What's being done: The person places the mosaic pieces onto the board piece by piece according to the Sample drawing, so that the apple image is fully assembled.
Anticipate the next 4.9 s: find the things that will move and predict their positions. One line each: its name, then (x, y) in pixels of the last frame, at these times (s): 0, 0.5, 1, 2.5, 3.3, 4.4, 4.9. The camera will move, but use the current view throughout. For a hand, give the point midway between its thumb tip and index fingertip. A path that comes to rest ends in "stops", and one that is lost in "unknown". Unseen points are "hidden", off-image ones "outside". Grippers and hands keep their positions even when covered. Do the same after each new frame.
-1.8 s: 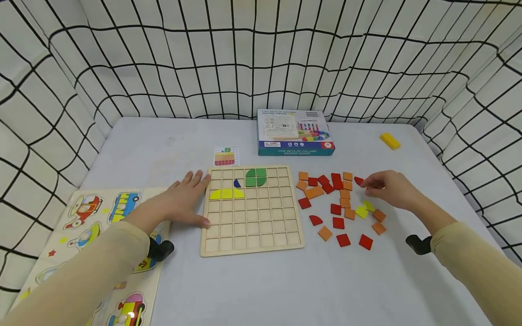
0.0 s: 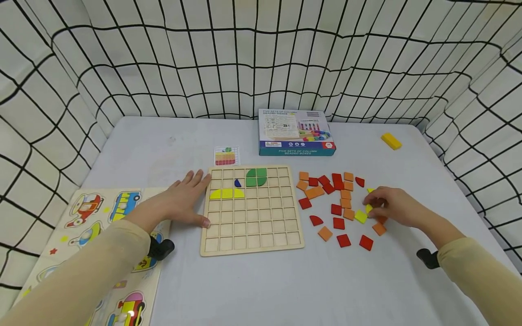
yellow quarter-circle tile: (369, 208) (371, 209) (327, 189) (252, 194) stops
yellow square tile: (360, 216) (360, 216) (360, 216) (360, 216) (360, 216) (347, 202) (284, 191)
right hand: (354, 210) (356, 211) (317, 187) (241, 192) (343, 198) (337, 200) (277, 187)

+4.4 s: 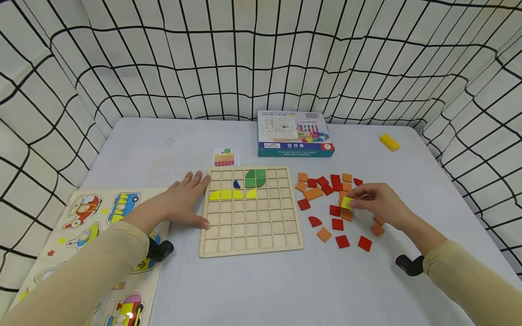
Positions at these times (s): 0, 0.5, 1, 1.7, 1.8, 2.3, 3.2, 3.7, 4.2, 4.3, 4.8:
yellow square tile: (347, 203) (283, 192) (263, 192) stops
yellow quarter-circle tile: (371, 193) (371, 193) (371, 193) (371, 193) (371, 193) (370, 192) (370, 192) (364, 189) (295, 190) (286, 190) (273, 192)
right hand: (336, 201) (276, 188) (253, 188) (252, 189) (253, 188) (294, 178) (357, 194) (351, 190) (286, 188) (277, 187) (263, 190)

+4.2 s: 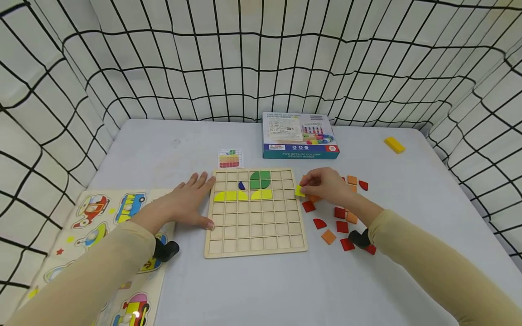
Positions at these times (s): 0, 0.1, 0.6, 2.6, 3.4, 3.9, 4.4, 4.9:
yellow quarter-circle tile: (299, 191) (291, 191) (278, 193) stops
orange square tile: hidden hidden hidden (321, 194) (326, 200) (293, 198) (280, 204) (280, 205)
right hand: (290, 189) (282, 189) (268, 191) (311, 193) (315, 199) (286, 196) (270, 201) (271, 200)

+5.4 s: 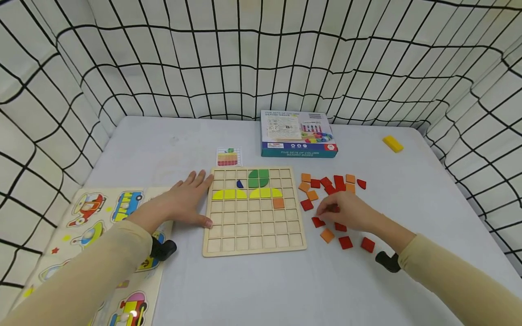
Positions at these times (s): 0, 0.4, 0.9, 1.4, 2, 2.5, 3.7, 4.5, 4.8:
orange square tile: (327, 235) (326, 236) (329, 238) (291, 213) (279, 215) stops
orange square tile: (306, 177) (306, 177) (306, 177) (306, 177) (306, 177) (306, 177) (307, 177) (306, 177) (288, 183)
right hand: (307, 217) (315, 234) (318, 235) (283, 211) (270, 213) (273, 218) (299, 177) (297, 175) (279, 182)

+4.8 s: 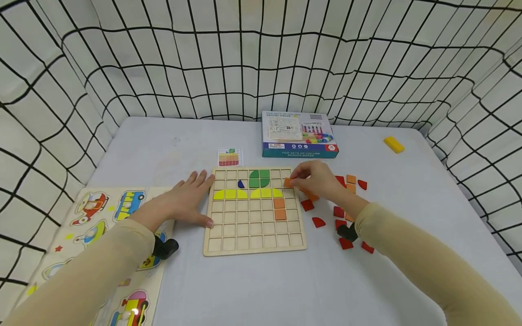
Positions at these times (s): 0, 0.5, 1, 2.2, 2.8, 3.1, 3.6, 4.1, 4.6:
orange square tile: (289, 183) (268, 202) stops
orange square tile: (351, 178) (351, 178) (351, 178) hidden (351, 178) (352, 180) (322, 181) (275, 209) (268, 215)
right hand: (280, 182) (257, 200) (256, 201) (325, 175) (340, 178) (341, 178) (312, 181) (265, 206) (257, 213)

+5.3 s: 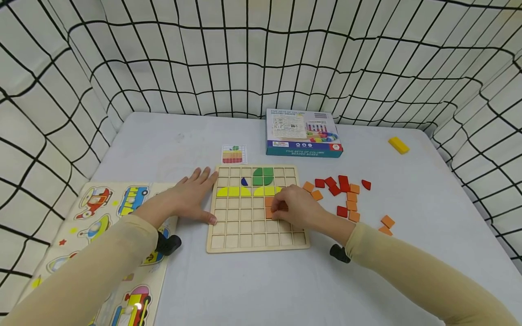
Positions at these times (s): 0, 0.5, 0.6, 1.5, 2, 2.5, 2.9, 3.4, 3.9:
orange square tile: (308, 187) (308, 187) (308, 187) (308, 187) (307, 187) (312, 187) (282, 187) (259, 201) (258, 202)
right hand: (261, 216) (275, 214) (277, 216) (309, 182) (297, 185) (302, 185) (274, 186) (249, 198) (248, 200)

